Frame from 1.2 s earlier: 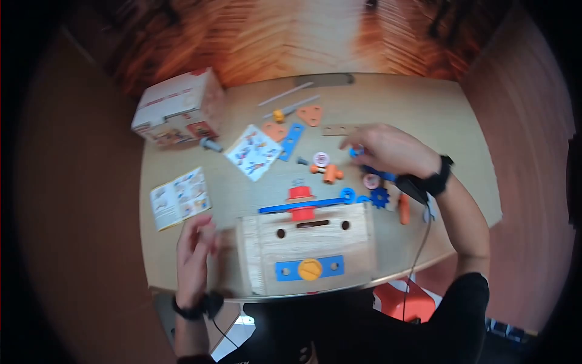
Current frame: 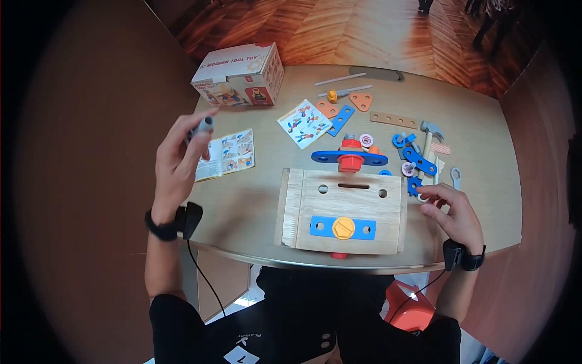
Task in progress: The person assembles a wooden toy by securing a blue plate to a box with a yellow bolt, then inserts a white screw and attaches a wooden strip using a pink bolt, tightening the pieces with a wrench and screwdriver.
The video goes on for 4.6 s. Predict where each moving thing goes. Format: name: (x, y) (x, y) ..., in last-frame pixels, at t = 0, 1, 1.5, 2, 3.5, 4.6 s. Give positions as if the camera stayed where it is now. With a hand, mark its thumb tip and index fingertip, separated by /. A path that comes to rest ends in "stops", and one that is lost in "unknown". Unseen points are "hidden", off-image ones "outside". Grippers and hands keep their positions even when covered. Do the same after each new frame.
gray round-headed peg: (204, 126) (311, 209) (326, 183) (322, 182) stops
left hand: (203, 131)/(213, 115) (316, 224)/(320, 205) (320, 199)/(320, 181) (324, 200)/(320, 178) (293, 205)/(288, 167) (287, 202)/(280, 170)
right hand: (424, 209)/(420, 190) (420, 231)/(420, 209) (419, 230)/(418, 209) (422, 233)/(421, 211) (398, 200)/(393, 185) (446, 207)/(443, 195)

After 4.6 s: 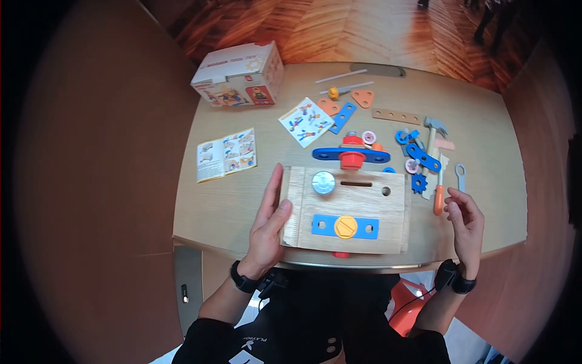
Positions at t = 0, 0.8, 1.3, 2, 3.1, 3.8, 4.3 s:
pink round-headed piece: (412, 166) (412, 166) (417, 161) (438, 159) (406, 162) stops
blue-headed bolt: (402, 137) (402, 137) (402, 137) (402, 137) (402, 137) (414, 149) (367, 226)
left hand: (287, 202)/(279, 169) (287, 205)/(279, 170) (285, 205)/(280, 169) (284, 206)/(280, 170) (283, 206)/(279, 170) (282, 207)/(268, 168) (352, 241)/(353, 212)
right hand: (450, 204)/(447, 192) (425, 174)/(426, 158) (419, 164)/(424, 165) (451, 158)/(432, 145) (413, 161)/(411, 146) (422, 158)/(431, 150) (372, 244)/(359, 220)

